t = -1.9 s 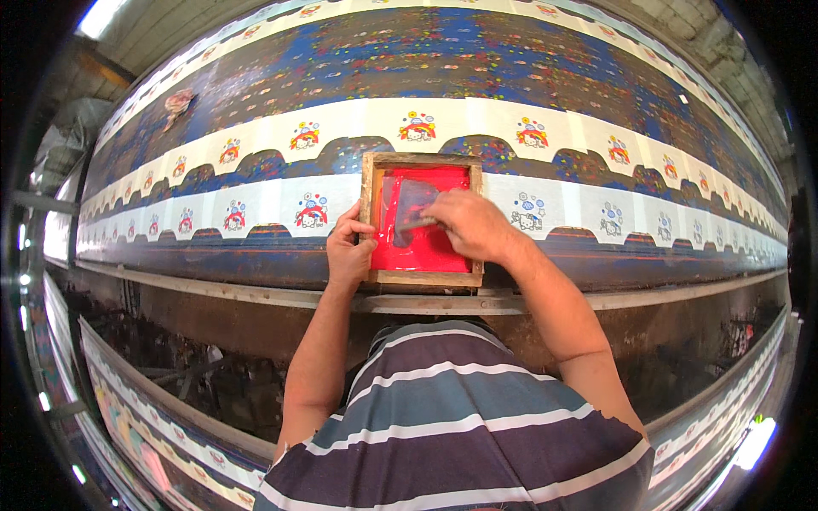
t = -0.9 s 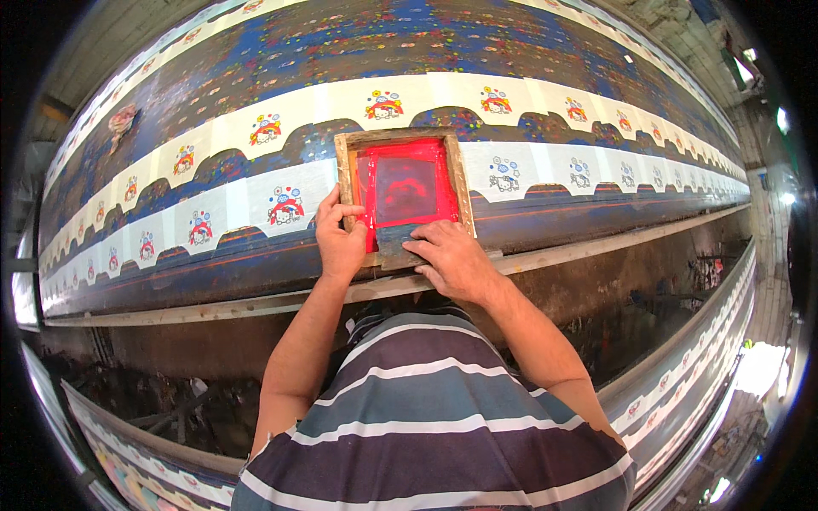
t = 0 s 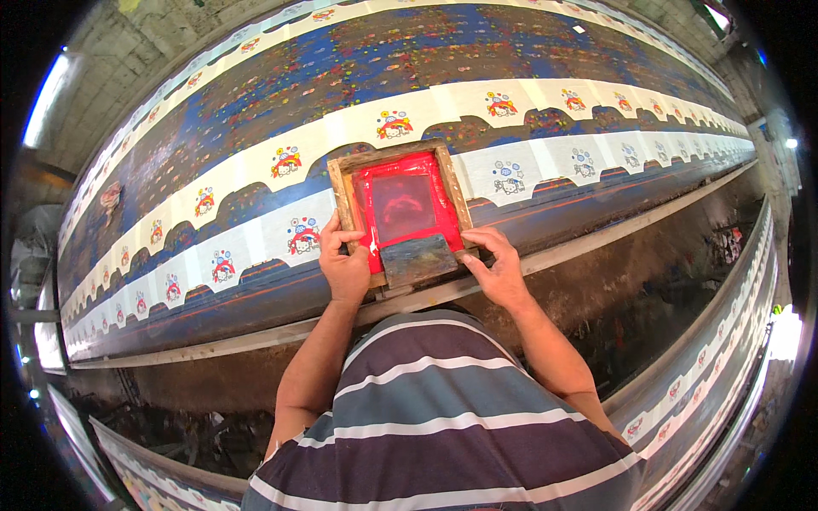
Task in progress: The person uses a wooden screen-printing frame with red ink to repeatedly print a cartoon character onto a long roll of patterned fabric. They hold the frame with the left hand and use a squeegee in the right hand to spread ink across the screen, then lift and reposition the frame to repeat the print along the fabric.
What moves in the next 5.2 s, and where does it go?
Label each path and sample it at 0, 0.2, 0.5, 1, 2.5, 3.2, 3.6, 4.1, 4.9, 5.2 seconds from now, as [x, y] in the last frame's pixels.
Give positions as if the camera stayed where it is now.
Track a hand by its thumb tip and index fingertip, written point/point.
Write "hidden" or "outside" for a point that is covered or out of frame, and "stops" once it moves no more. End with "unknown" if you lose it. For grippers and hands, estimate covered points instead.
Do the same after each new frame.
wooden screen-printing frame: [401, 213] [407, 214] [407, 214] [404, 214] [407, 215] [414, 212] [484, 188] [502, 187] stops
dark flat squeegee: [418, 259] [423, 259] [419, 259] [420, 261] [419, 256] [433, 256] [506, 233] [525, 227] [525, 220] [513, 183]
left hand: [358, 245]/[360, 235] [362, 245]/[362, 235] [358, 246]/[358, 234] [358, 246]/[359, 235] [365, 247]/[368, 240] [369, 245]/[371, 236] [436, 221]/[442, 212] [444, 222]/[447, 209] [454, 214]/[454, 202] [459, 207]/[456, 191]
right hand: [465, 259]/[463, 237] [473, 260]/[470, 237] [473, 265]/[469, 243] [441, 281]/[432, 261] [437, 267]/[420, 252] [482, 253]/[479, 231] [540, 236]/[538, 216] [563, 238]/[560, 219] [539, 229]/[525, 221] [532, 179]/[516, 175]

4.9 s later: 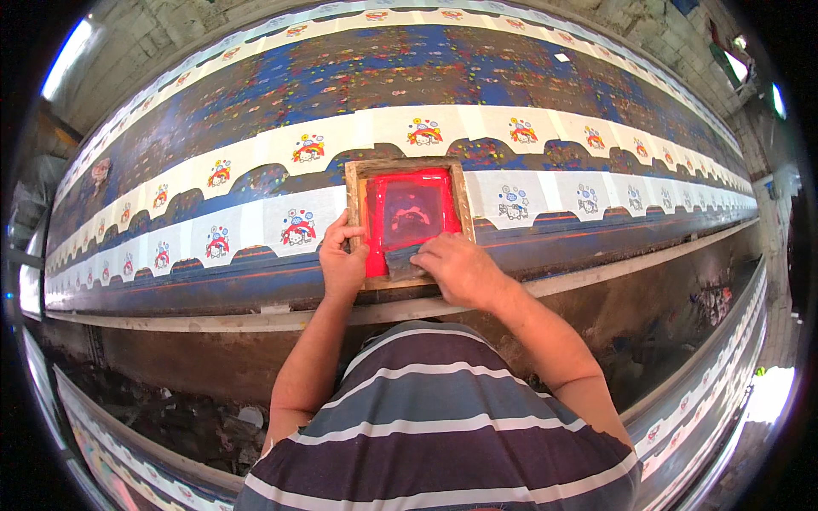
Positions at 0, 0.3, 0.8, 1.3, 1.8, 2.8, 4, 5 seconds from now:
wooden screen-printing frame: [410, 222] [413, 221] [413, 223] [411, 224] [462, 213] [489, 218] [508, 220] [544, 203]
dark flat squeegee: [415, 261] [413, 219] [409, 217] [414, 270] [478, 262] [529, 253] [520, 227] [564, 250]
left hand: [361, 243]/[361, 230] [364, 237]/[361, 220] [365, 240]/[368, 230] [363, 249]/[364, 228] [409, 242]/[417, 228] [446, 244]/[449, 226] [461, 238]/[470, 226] [500, 233]/[511, 222]
right hand: [435, 272]/[419, 261] [439, 216]/[422, 210] [428, 227]/[415, 213] [426, 290]/[416, 271] [515, 267]/[519, 245] [553, 274]/[553, 257] [535, 241]/[523, 226] [584, 258]/[587, 239]

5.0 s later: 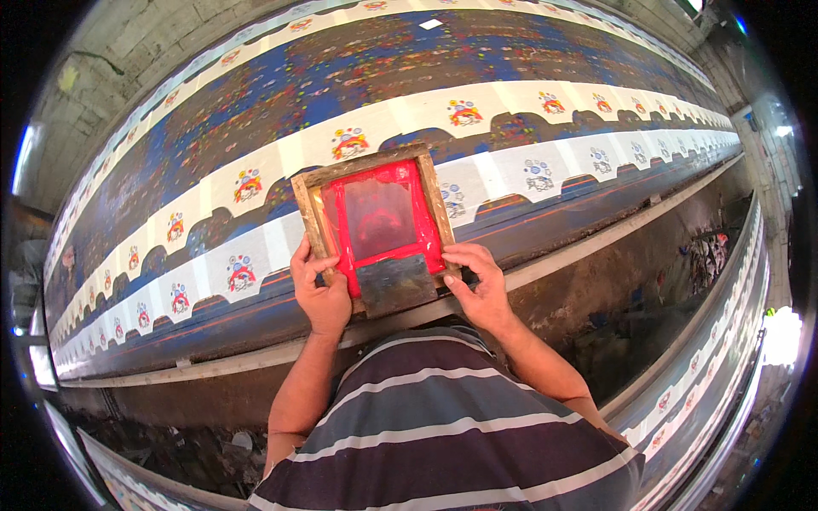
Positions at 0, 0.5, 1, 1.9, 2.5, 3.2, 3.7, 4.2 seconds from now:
wooden screen-printing frame: [376, 226] [445, 213] [435, 218] [447, 213] [447, 215] [502, 193] [533, 186] [517, 189]
dark flat squeegee: [396, 284] [467, 259] [465, 258] [441, 167] [464, 251] [526, 239] [556, 224] [558, 223]
left hand: [335, 270]/[337, 259] [395, 250]/[394, 235] [394, 253]/[391, 236] [400, 238]/[403, 232] [400, 239]/[397, 223] [454, 229]/[458, 215] [482, 219]/[485, 204] [482, 220]/[485, 207]
right hand: [447, 279]/[445, 256] [511, 263]/[510, 240] [502, 273]/[499, 255] [467, 167]/[445, 159] [484, 263]/[465, 249] [555, 237]/[554, 218] [585, 231]/[585, 211] [563, 248]/[561, 230]

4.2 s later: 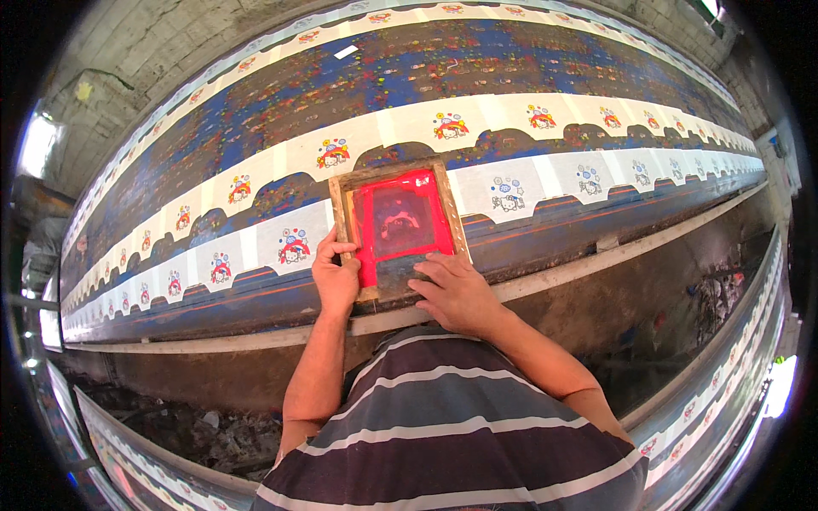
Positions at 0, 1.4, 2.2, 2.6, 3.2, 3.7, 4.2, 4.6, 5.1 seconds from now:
wooden screen-printing frame: [400, 229] [406, 230] [485, 207] [504, 204] [492, 209] [502, 209] [506, 209] [506, 208] [537, 194]
dark flat squeegee: [410, 275] [405, 273] [507, 254] [527, 247] [527, 247] [517, 204] [511, 196] [520, 248] [554, 241]
left hand: [354, 260]/[354, 248] [365, 260]/[364, 251] [437, 239]/[442, 230] [452, 236]/[454, 224] [449, 236]/[451, 226] [455, 230]/[457, 220] [459, 230]/[463, 216] [464, 233]/[464, 215] [491, 229]/[497, 215]
right hand: [421, 303]/[414, 283] [430, 287]/[411, 274] [540, 254]/[543, 232] [560, 255]/[561, 234] [546, 264]/[547, 241] [539, 205]/[523, 197] [531, 206]/[514, 191] [536, 263]/[521, 247] [588, 239]/[589, 221]

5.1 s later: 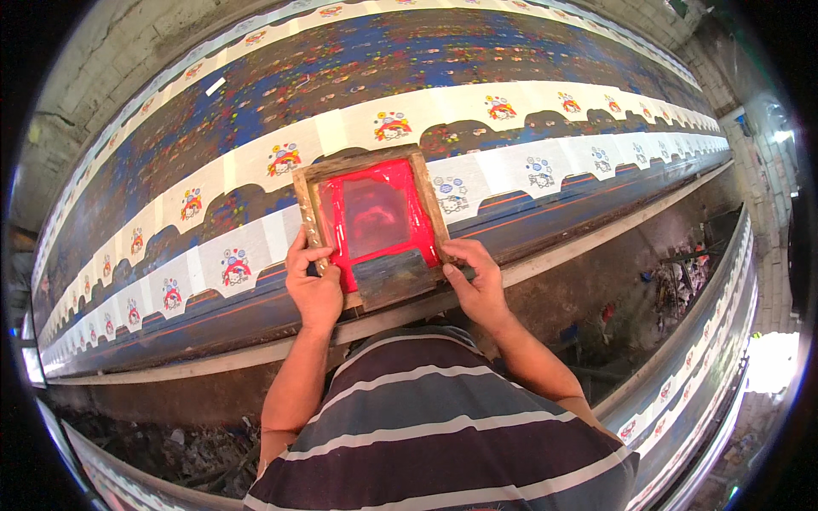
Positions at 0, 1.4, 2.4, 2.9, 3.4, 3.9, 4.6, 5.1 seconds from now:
wooden screen-printing frame: [374, 224] [437, 208] [450, 207] [451, 208] [464, 199] [531, 182] [521, 185] [528, 185]
dark flat squeegee: [394, 277] [476, 249] [448, 176] [466, 248] [486, 247] [553, 222] [567, 217] [561, 210]
left hand: [330, 266]/[330, 252] [395, 244]/[395, 230] [405, 235]/[410, 228] [408, 235]/[411, 228] [414, 238]/[418, 226] [486, 214]/[492, 203] [487, 213]/[490, 202] [490, 205]/[494, 199]
right hand: [444, 269]/[444, 248] [490, 272]/[485, 253] [473, 181]/[453, 172] [488, 262]/[466, 246] [526, 237]/[527, 218] [580, 222]/[580, 206] [569, 246]/[566, 227] [572, 213]/[557, 206]

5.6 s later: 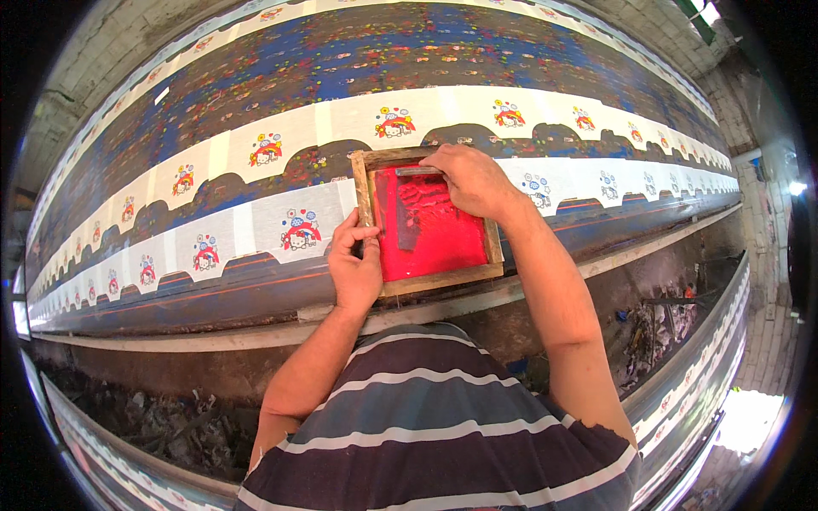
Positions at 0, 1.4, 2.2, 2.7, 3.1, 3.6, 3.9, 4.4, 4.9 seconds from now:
wooden screen-printing frame: [427, 218] [474, 207] [528, 200] [514, 202] [528, 199] [531, 199] [532, 201] [541, 195] [598, 194]
dark flat squeegee: [423, 171] [492, 258] [549, 244] [547, 244] [539, 190] [535, 207] [546, 243] [552, 246] [606, 231]
left hand: [371, 240]/[374, 228] [417, 239]/[422, 220] [470, 229]/[474, 210] [473, 225]/[477, 212] [485, 215]/[492, 210] [490, 220]/[498, 214] [491, 221]/[497, 214] [494, 227]/[502, 214] [561, 215]/[568, 205]
right hand: [450, 175]/[429, 163] [528, 268]/[532, 246] [581, 262]/[583, 242] [550, 266]/[546, 248] [561, 189]/[545, 180] [554, 217]/[541, 205] [560, 255]/[546, 240] [585, 244]/[589, 227] [630, 235]/[633, 220]

